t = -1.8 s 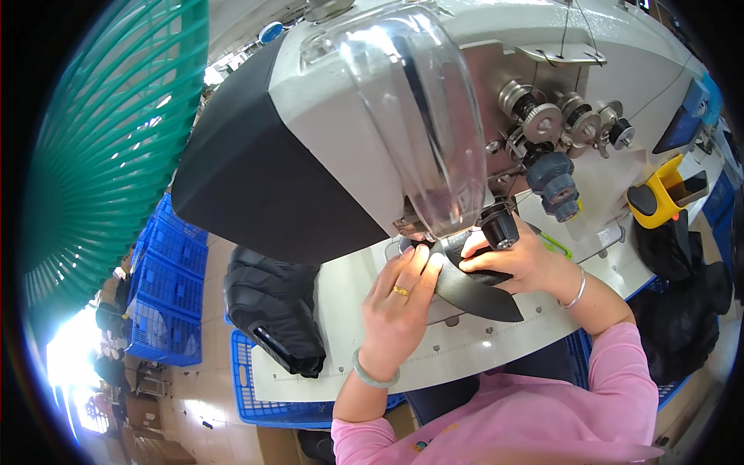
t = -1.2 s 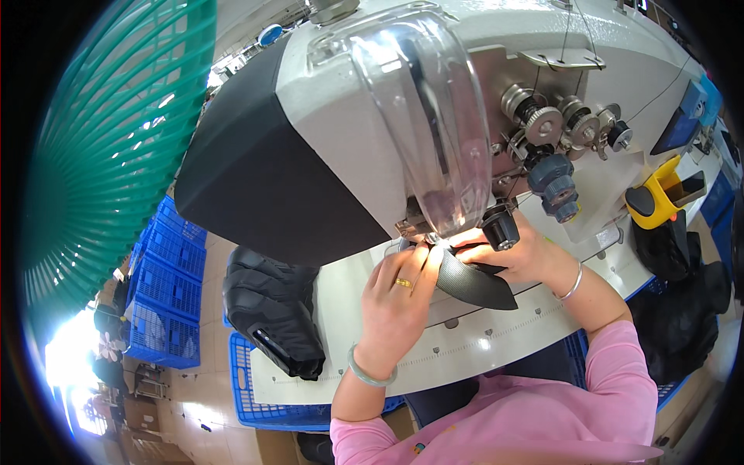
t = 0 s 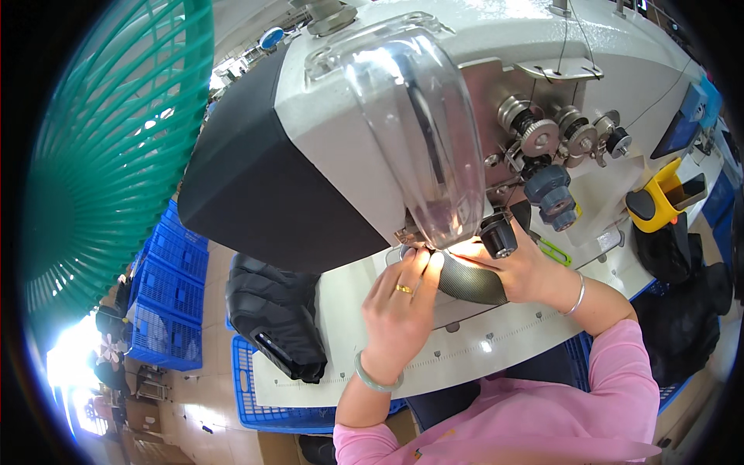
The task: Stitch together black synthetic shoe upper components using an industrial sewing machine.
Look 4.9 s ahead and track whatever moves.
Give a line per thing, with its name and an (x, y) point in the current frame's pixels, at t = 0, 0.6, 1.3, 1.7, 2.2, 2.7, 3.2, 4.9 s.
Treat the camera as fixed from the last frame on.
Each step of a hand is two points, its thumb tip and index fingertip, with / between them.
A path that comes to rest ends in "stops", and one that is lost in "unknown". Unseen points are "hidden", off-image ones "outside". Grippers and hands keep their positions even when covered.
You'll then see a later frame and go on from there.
black shoe upper: (474, 272) (471, 275) (467, 277) (464, 281) (468, 278) (468, 273) (457, 277) (463, 277)
left hand: (426, 278)/(436, 261) (425, 290)/(434, 265) (421, 286)/(435, 259) (436, 267)/(431, 255) (430, 288)/(436, 268) (429, 282)/(438, 260) (428, 260)/(423, 254) (427, 276)/(426, 269)
right hand: (473, 274)/(459, 261) (472, 281)/(451, 264) (470, 287)/(452, 269) (468, 289)/(449, 269) (477, 289)/(452, 274) (468, 290)/(457, 275) (454, 290)/(442, 268) (464, 297)/(452, 280)

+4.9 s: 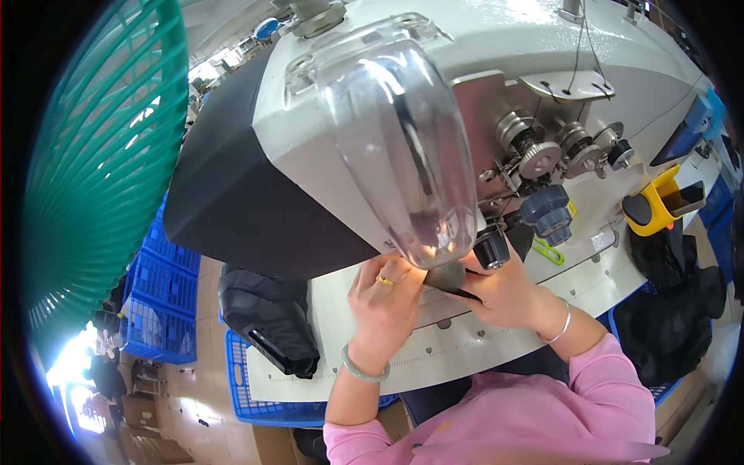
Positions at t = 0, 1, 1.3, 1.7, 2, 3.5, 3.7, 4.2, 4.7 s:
left hand: (419, 275)/(418, 268) (409, 277)/(421, 257) (413, 280)/(430, 256) (416, 263)/(418, 249) (416, 279)/(425, 267) (414, 282)/(424, 266) stops
right hand: (456, 296)/(444, 279) (457, 290)/(441, 274) (459, 291)/(447, 274) (440, 289)/(435, 269) (456, 291)/(441, 275) (467, 286)/(450, 265) (466, 287)/(449, 265) (464, 289)/(448, 267) (462, 281)/(459, 251)

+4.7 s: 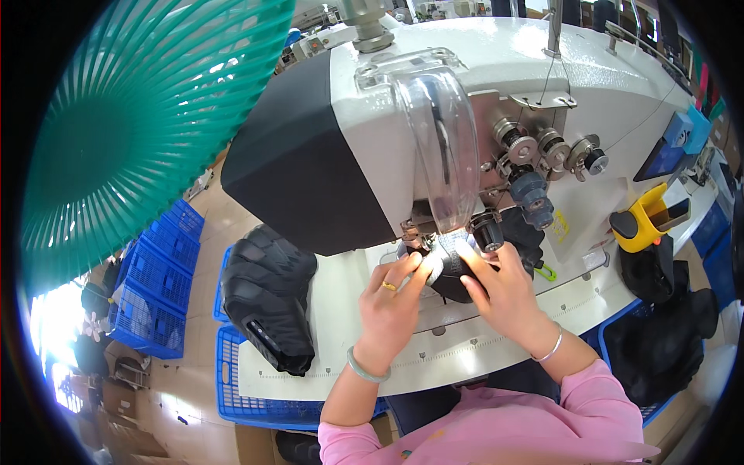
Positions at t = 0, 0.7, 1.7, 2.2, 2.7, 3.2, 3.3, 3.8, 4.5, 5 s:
black shoe upper: (453, 277) (451, 288) (448, 288) (447, 282) (450, 281) (468, 278) (469, 278) (464, 259) (454, 248) (457, 238)
left hand: (416, 279)/(426, 262) (416, 277)/(428, 260) (414, 274)/(424, 261) (409, 260)/(413, 249) (413, 264)/(420, 254) (419, 262)/(423, 253) (418, 262)/(422, 254) (420, 263)/(419, 252) (434, 290)/(431, 259) (421, 273)/(422, 253)
right hand: (461, 285)/(460, 256) (453, 283)/(451, 251) (454, 278)/(452, 249) (451, 273)/(448, 240) (452, 269)/(453, 249) (463, 250)/(461, 246) (456, 244)/(456, 240) (454, 240)/(456, 223) (461, 263)/(447, 245) (466, 254)/(457, 242)

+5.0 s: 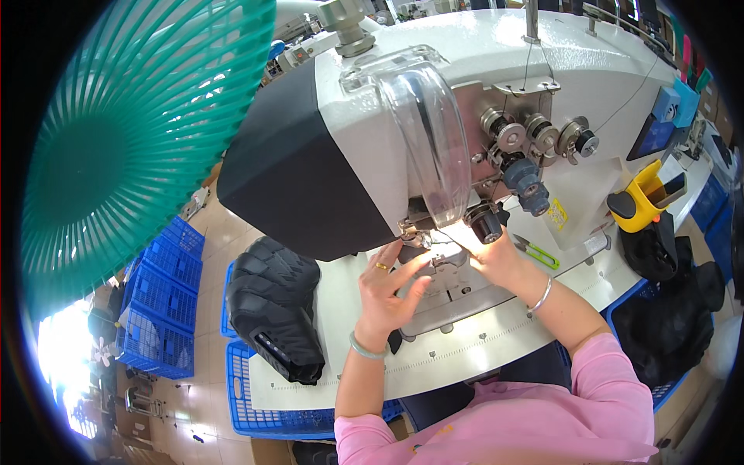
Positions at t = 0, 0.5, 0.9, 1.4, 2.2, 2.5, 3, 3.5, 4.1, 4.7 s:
black shoe upper: (456, 237) (452, 234) (435, 333) (459, 345) (310, 353) (275, 317) (288, 330) stops
black shoe upper: (649, 250) (649, 250) (649, 250) (649, 250) (649, 250) (649, 250) (654, 251) (657, 260) (495, 340) (467, 281)
curved black trim strip: hidden (389, 310) (389, 310) (389, 310) (389, 310) (389, 310) (389, 310) (389, 310) (375, 289) (419, 299)
left hand: (422, 275)/(422, 255) (319, 208)/(318, 200) (392, 300)/(381, 300) (423, 298)/(437, 309) (273, 348)/(268, 346) (223, 323)/(211, 322) (226, 331)/(204, 322) (371, 307)/(367, 291) (379, 292)/(374, 273) (425, 303)/(420, 272)
right hand: (465, 253)/(455, 241) (470, 227)/(464, 215) (416, 304)/(398, 285) (453, 291)/(451, 313) (464, 340)/(444, 332) (531, 324)/(520, 317) (662, 251)/(672, 235) (669, 244)/(676, 237) (525, 317)/(516, 306) (484, 283)/(461, 273)

